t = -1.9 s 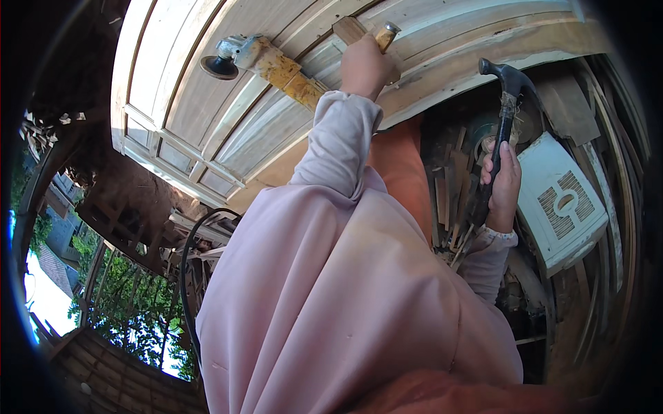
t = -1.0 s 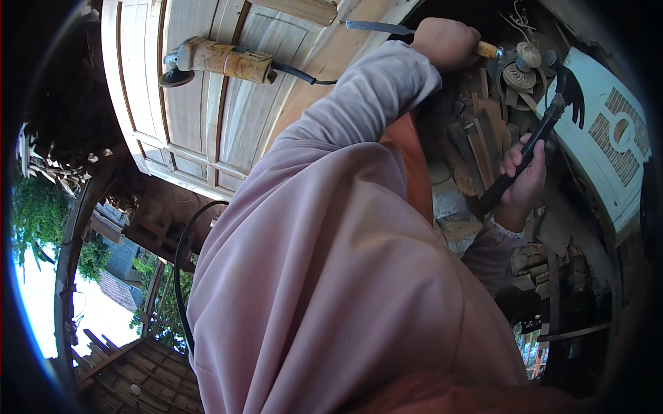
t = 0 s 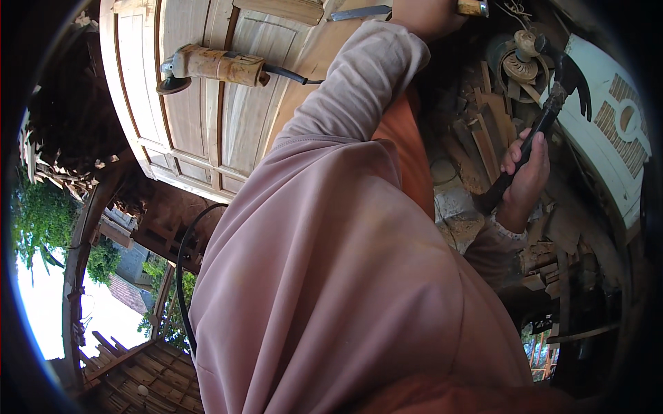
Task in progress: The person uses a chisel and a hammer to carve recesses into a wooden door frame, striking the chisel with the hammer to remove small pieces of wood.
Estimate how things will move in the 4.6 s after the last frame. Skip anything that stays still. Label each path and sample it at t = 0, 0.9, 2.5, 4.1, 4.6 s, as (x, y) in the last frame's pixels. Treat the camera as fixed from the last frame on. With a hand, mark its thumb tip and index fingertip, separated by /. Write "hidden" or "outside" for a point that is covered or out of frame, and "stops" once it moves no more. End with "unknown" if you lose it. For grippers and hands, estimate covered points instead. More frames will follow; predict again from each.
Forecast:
black claw hammer: (541, 126) (522, 107) outside hidden hidden
left hand: (465, 12)/(451, 8) (456, 20)/(445, 16) (231, 7)/(233, 9) outside outside
right hand: (543, 134)/(524, 133) (528, 104)/(512, 112) outside (131, 21)/(139, 2) unknown

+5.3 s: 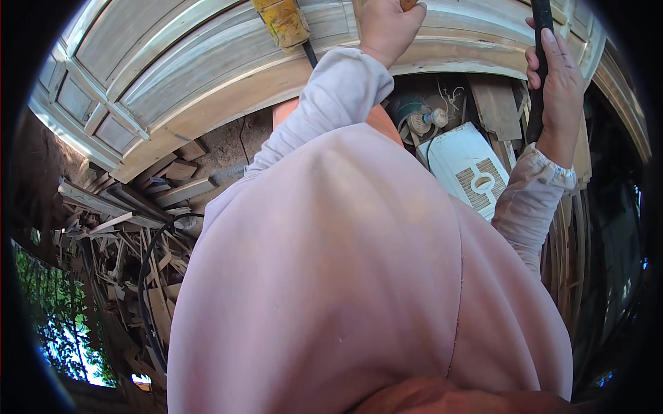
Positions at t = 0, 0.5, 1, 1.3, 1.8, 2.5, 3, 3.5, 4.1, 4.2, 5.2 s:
wood-handled chisel: (404, 5) (428, 92) (412, 77) (408, 70) (404, 72) (400, 79) (383, 105) (507, 86) (546, 132) (547, 131) (556, 53)
black claw hammer: (543, 36) (544, 109) (498, 146) (474, 155) (446, 151) (474, 171) (466, 177) (464, 184) (481, 190) (479, 189) (485, 156)
left hand: (424, 5)/(417, 1) (457, 112)/(456, 104) (437, 100)/(435, 92) (433, 91)/(432, 84) (430, 94)/(427, 86) (422, 105)/(421, 97) (407, 129)/(404, 123) (537, 50)/(517, 59) (590, 114)/(570, 107) (591, 113)/(570, 106) unknown
right hand: (549, 33)/(530, 27) (544, 117)/(530, 107) (498, 153)/(486, 145) (476, 159)/(465, 154) (456, 154)/(444, 156) (471, 171)/(460, 172) (465, 181)/(453, 182) (459, 189)/(451, 194) (479, 197)/(479, 192) (477, 195)/(477, 190) (484, 165)/(485, 159)

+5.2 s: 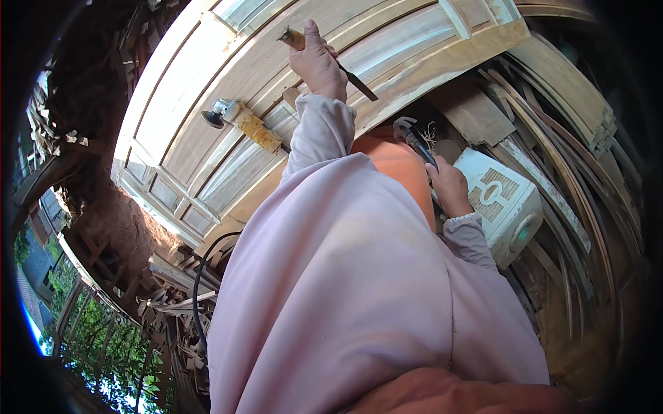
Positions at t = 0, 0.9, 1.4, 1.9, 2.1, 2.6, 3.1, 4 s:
wood-handled chisel: (329, 64) (472, 21) (474, 31) (460, 20) (461, 20) (459, 17) (459, 18) (470, 22)
black claw hammer: (428, 158) (523, 124) (522, 112) (508, 87) (509, 84) (516, 84) (514, 87) (522, 85)
left hand: (307, 22)/(310, 38) (486, 26)/(472, 27) (496, 53)/(487, 43) (479, 40)/(474, 34) (480, 41)/(472, 35) (480, 40)/(472, 34) (480, 40)/(472, 33) (485, 35)/(477, 30)
right hand: (428, 165)/(434, 161) (523, 121)/(517, 125) (522, 112)/(515, 115) (511, 88)/(502, 90) (512, 86)/(503, 87) (519, 87)/(510, 88) (515, 89)/(507, 89) (522, 87)/(514, 88)

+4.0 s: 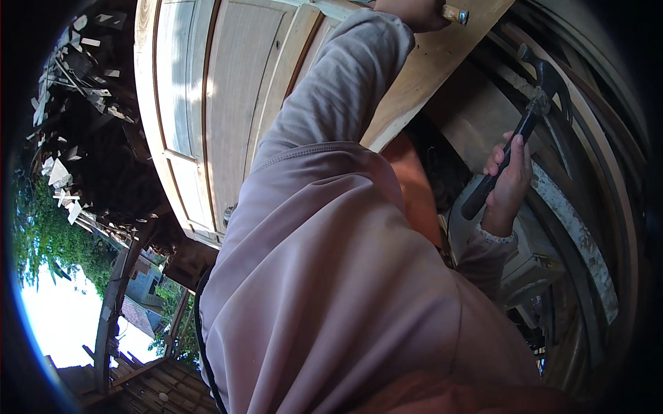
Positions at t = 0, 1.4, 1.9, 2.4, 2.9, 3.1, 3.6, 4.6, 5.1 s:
wood-handled chisel: (409, 4) (398, 17) (399, 10) (397, 10) (402, 9) outside outside (241, 4) outside
black claw hammer: (524, 128) (528, 126) (502, 119) (492, 111) (480, 108) (532, 124) (491, 17) outside hidden
left hand: (447, 16)/(431, 11) (458, 37)/(441, 31) (445, 23)/(429, 16) (440, 26)/(425, 20) (445, 25)/(428, 18) outside outside/(212, 2) outside outside
right hand: (523, 136)/(507, 136) (529, 137)/(511, 134) (503, 129)/(487, 130) (494, 114)/(480, 119) (479, 112)/(464, 119) (526, 125)/(511, 127) (495, 38)/(487, 47) (119, 16)/outside unknown

